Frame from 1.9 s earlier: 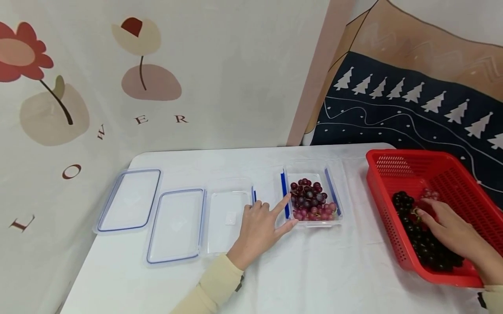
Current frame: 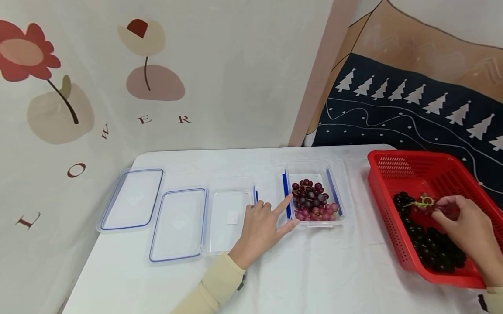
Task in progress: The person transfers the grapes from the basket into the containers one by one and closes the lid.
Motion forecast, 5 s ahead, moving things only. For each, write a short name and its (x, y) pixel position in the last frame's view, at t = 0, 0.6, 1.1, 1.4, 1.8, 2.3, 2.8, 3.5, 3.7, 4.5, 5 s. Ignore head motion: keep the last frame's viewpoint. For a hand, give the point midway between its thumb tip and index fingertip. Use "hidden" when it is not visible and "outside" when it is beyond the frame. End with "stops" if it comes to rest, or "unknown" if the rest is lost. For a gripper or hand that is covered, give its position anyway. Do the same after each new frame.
pink-red grape bunch with looped green stem: (432, 208) (440, 196) (440, 190) (424, 187) (406, 186) (386, 187) (364, 183) (336, 175) (330, 173) (315, 169) (309, 169)
right hand: (435, 210) (444, 202) (446, 195) (433, 195) (414, 197) (392, 195) (369, 192) (340, 183) (332, 181) (314, 175) (305, 176)

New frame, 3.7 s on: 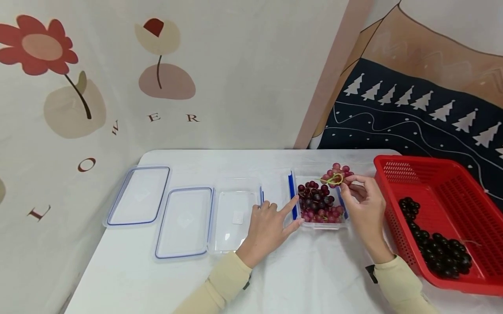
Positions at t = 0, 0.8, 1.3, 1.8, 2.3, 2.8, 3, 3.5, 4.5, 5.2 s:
pink-red grape bunch with looped green stem: (337, 175) (322, 171) (316, 171) (318, 173) (317, 176) stops
left hand: (294, 209) (295, 209) (295, 209) (294, 209) (294, 209) (294, 209) (294, 209) (294, 209) (294, 209) (284, 205)
right hand: (339, 183) (320, 177) (311, 177) (304, 180) (304, 181) (324, 173) (326, 176) (319, 181) (292, 194) (312, 193)

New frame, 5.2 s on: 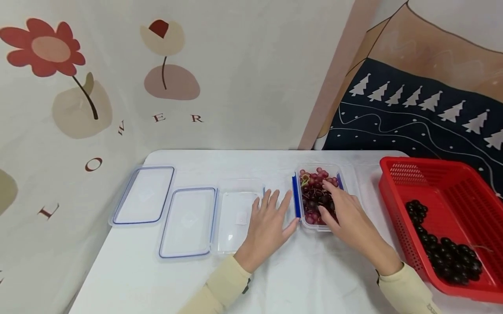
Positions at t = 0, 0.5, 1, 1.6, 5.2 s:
left hand: (288, 206) (265, 209) (256, 218) (243, 223) (221, 228)
right hand: (316, 195) (346, 202) (374, 205) (398, 207) unknown

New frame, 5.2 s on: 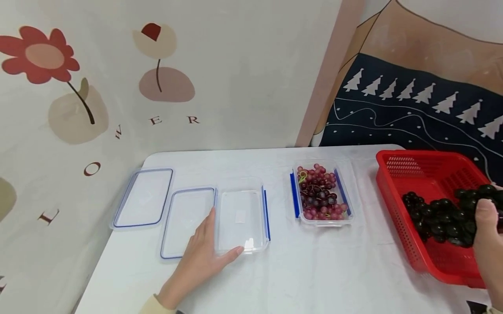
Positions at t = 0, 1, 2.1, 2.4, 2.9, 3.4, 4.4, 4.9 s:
large black grape bunch: hidden (354, 205) (257, 216) (242, 222) (228, 226) (226, 222) (229, 221) (225, 220)

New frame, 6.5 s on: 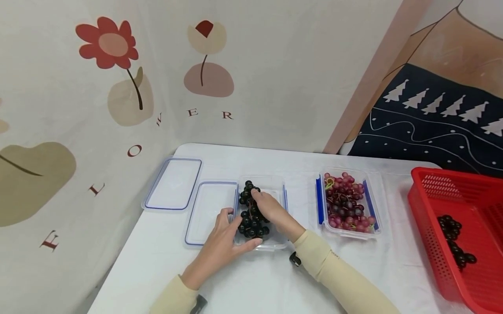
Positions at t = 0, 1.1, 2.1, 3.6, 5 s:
left hand: (245, 231) (245, 231) (245, 230) (241, 220) (240, 219)
right hand: (246, 195) (250, 193) (250, 192) (279, 191) (371, 193)

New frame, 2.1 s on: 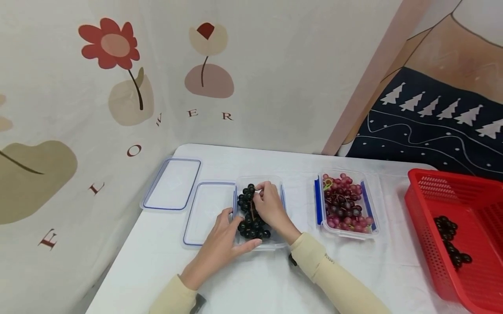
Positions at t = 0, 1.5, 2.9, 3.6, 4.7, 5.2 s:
left hand: (245, 230) (240, 220) (240, 219) unknown
right hand: (249, 192) (278, 191) (369, 193) (424, 204) (450, 225) unknown

